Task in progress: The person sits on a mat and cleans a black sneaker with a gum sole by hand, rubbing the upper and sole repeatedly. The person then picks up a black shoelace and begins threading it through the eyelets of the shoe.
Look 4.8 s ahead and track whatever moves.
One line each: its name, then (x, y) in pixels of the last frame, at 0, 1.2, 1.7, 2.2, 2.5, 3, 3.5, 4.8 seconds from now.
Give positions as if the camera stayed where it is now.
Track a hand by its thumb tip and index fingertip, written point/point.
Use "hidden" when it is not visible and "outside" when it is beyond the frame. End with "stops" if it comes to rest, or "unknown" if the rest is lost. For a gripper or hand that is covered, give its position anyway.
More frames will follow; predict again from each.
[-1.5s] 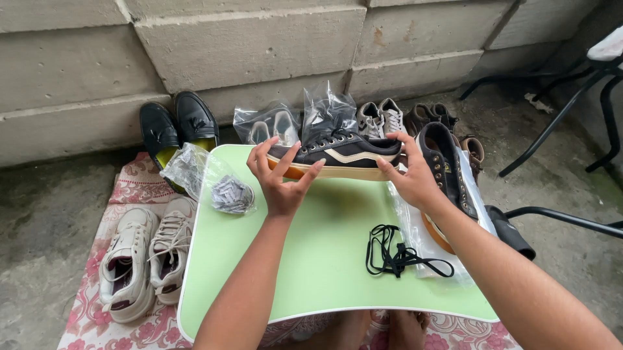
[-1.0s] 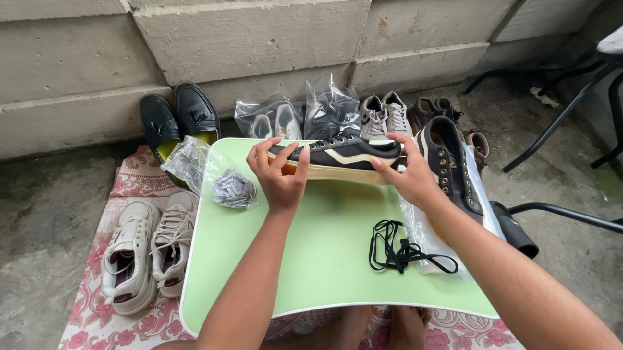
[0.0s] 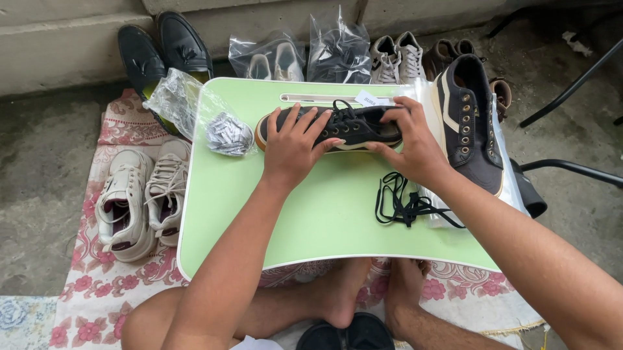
black laced sneaker with gum sole: (333, 129) (332, 131) (335, 131) (333, 129) (331, 127) (332, 128) (336, 129) (336, 116)
left hand: (338, 142)/(329, 112) (334, 136)/(314, 120) (341, 142)/(316, 102) (338, 143)/(309, 115) (336, 142)/(307, 116) (338, 143)/(309, 116) (337, 139)/(302, 114) (341, 122)/(346, 107)
right hand: (369, 144)/(382, 120) (363, 144)/(378, 132) (383, 126)/(390, 104) (370, 145)/(382, 104) (360, 138)/(378, 108) (359, 136)/(389, 98) (380, 108)/(398, 85) (398, 103)/(397, 85)

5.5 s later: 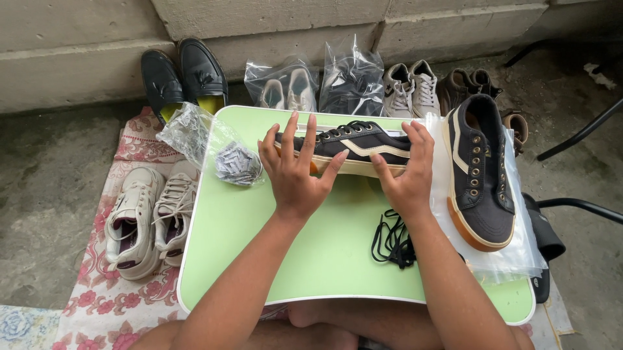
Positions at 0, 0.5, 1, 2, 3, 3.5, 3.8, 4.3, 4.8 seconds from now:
black laced sneaker with gum sole: (343, 150) (338, 149) (339, 148) (348, 161) (332, 166) (339, 156) (336, 155) stops
left hand: (345, 153)/(314, 119) (329, 147)/(316, 120) (325, 147)/(322, 132) (341, 154)/(319, 122) (369, 183)/(335, 122) (361, 231)/(350, 147) (356, 235)/(358, 157) (358, 205)/(346, 147) (347, 190)/(343, 182)
right hand: (374, 155)/(404, 123) (398, 148)/(400, 124) (386, 149)/(409, 121) (432, 147)/(427, 128) (381, 169)/(360, 142) (338, 230)/(382, 145) (355, 219)/(367, 148) (347, 223)/(349, 147) (347, 196)/(341, 187)

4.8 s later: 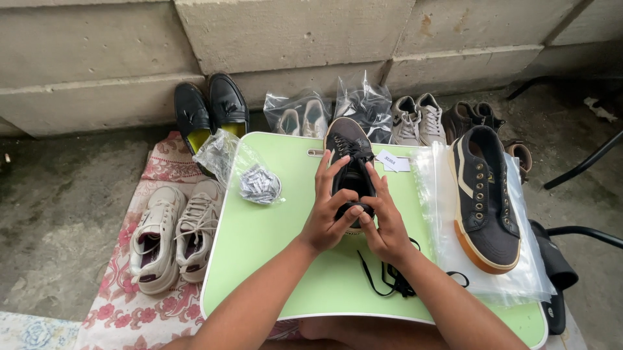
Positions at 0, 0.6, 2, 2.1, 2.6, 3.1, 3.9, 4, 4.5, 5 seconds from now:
black laced sneaker with gum sole: (350, 173) (352, 175) (352, 175) (353, 176) (352, 176) (352, 174) (343, 163) (331, 165) (352, 186) (353, 184)
left hand: (361, 209)/(358, 201) (359, 204)/(362, 194) (357, 183)/(357, 168) (367, 193)/(361, 167) (363, 201)/(362, 194) (369, 212)/(372, 178) (334, 185)/(343, 174) (310, 175)/(319, 164) (306, 174)/(299, 135) (358, 203)/(362, 179)
right hand: (361, 214)/(355, 206) (367, 211)/(360, 187) (364, 190)/(379, 156) (369, 191)/(368, 171) (418, 200)/(393, 169) (427, 209)/(400, 171) (399, 183)/(398, 154) (382, 186)/(388, 155) (376, 203)/(403, 148) (370, 193)/(383, 166)

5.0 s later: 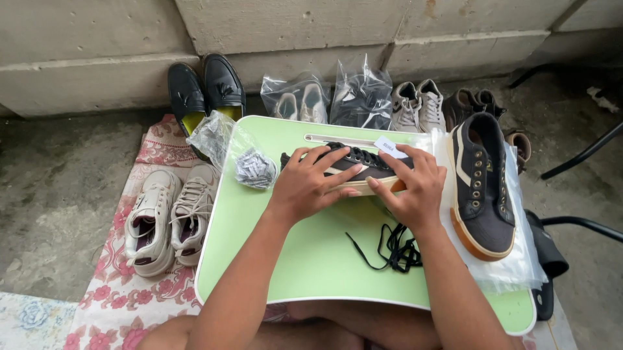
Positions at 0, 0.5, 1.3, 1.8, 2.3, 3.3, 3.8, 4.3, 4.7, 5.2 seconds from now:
black laced sneaker with gum sole: (350, 172) (350, 170) (349, 168) (353, 169) (354, 170) (352, 174) (348, 170) (353, 173) (350, 185) (348, 185)
left hand: (355, 191)/(359, 167) (349, 182)/(350, 169) (350, 180)/(347, 166) (345, 176)/(337, 161) (347, 175)/(332, 160) (349, 186)/(339, 171) (347, 174)/(337, 159) (348, 181)/(329, 152) (348, 180)/(334, 159) (356, 186)/(350, 164)
right hand: (367, 181)/(381, 154) (366, 180)/(374, 158) (363, 180)/(382, 155) (362, 182)/(382, 154) (375, 175)/(383, 155) (367, 182)/(379, 163) (365, 172)/(380, 158) (406, 156)/(400, 148) (399, 158)/(395, 151) (389, 164)/(382, 153)

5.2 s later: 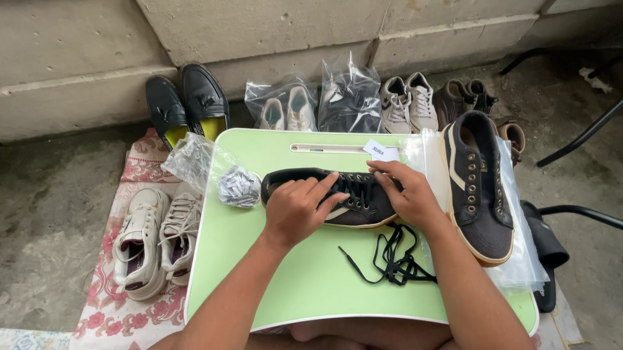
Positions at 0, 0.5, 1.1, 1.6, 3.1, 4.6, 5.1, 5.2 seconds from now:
left hand: (343, 199)/(336, 177) (338, 194)/(327, 175) (358, 202)/(346, 169) (351, 206)/(345, 174) (375, 230)/(367, 207) (341, 215)/(342, 193) (360, 234)/(346, 207) (353, 235)/(332, 204)
right hand: (377, 174)/(368, 162) (380, 183)/(370, 168) (383, 173)/(372, 165) (369, 187)/(366, 166) (365, 190)/(354, 174) (364, 215)/(374, 185) (357, 224)/(372, 198) (346, 228)/(362, 201)

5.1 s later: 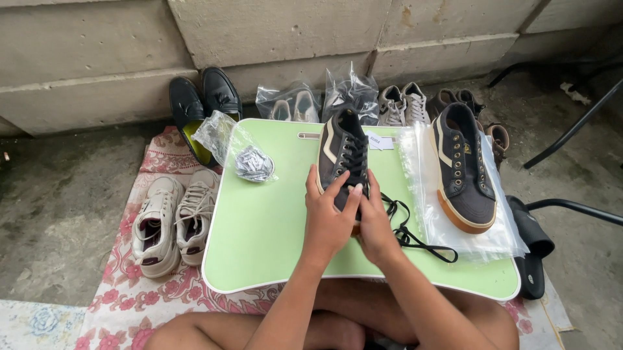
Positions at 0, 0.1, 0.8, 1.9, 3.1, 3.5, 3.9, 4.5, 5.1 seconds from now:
black laced sneaker with gum sole: (344, 168) (338, 171) (326, 173) (328, 173) (329, 177) (329, 177) (329, 179) (381, 157) (426, 158)
left hand: (360, 191)/(348, 174) (354, 193)/(336, 172) (355, 178)/(346, 148) (356, 187)/(337, 150) (342, 179)/(337, 145) (339, 176)/(336, 147) (341, 178)/(335, 147) (397, 164)/(395, 127) (439, 151)/(426, 125)
right hand: (357, 189)/(370, 173) (348, 191)/(361, 175) (363, 206)/(359, 179) (345, 157)/(342, 134) (329, 165)/(344, 142) (332, 164)/(345, 140) (334, 164)/(344, 140) (405, 144)/(399, 120) (460, 149)/(475, 125)

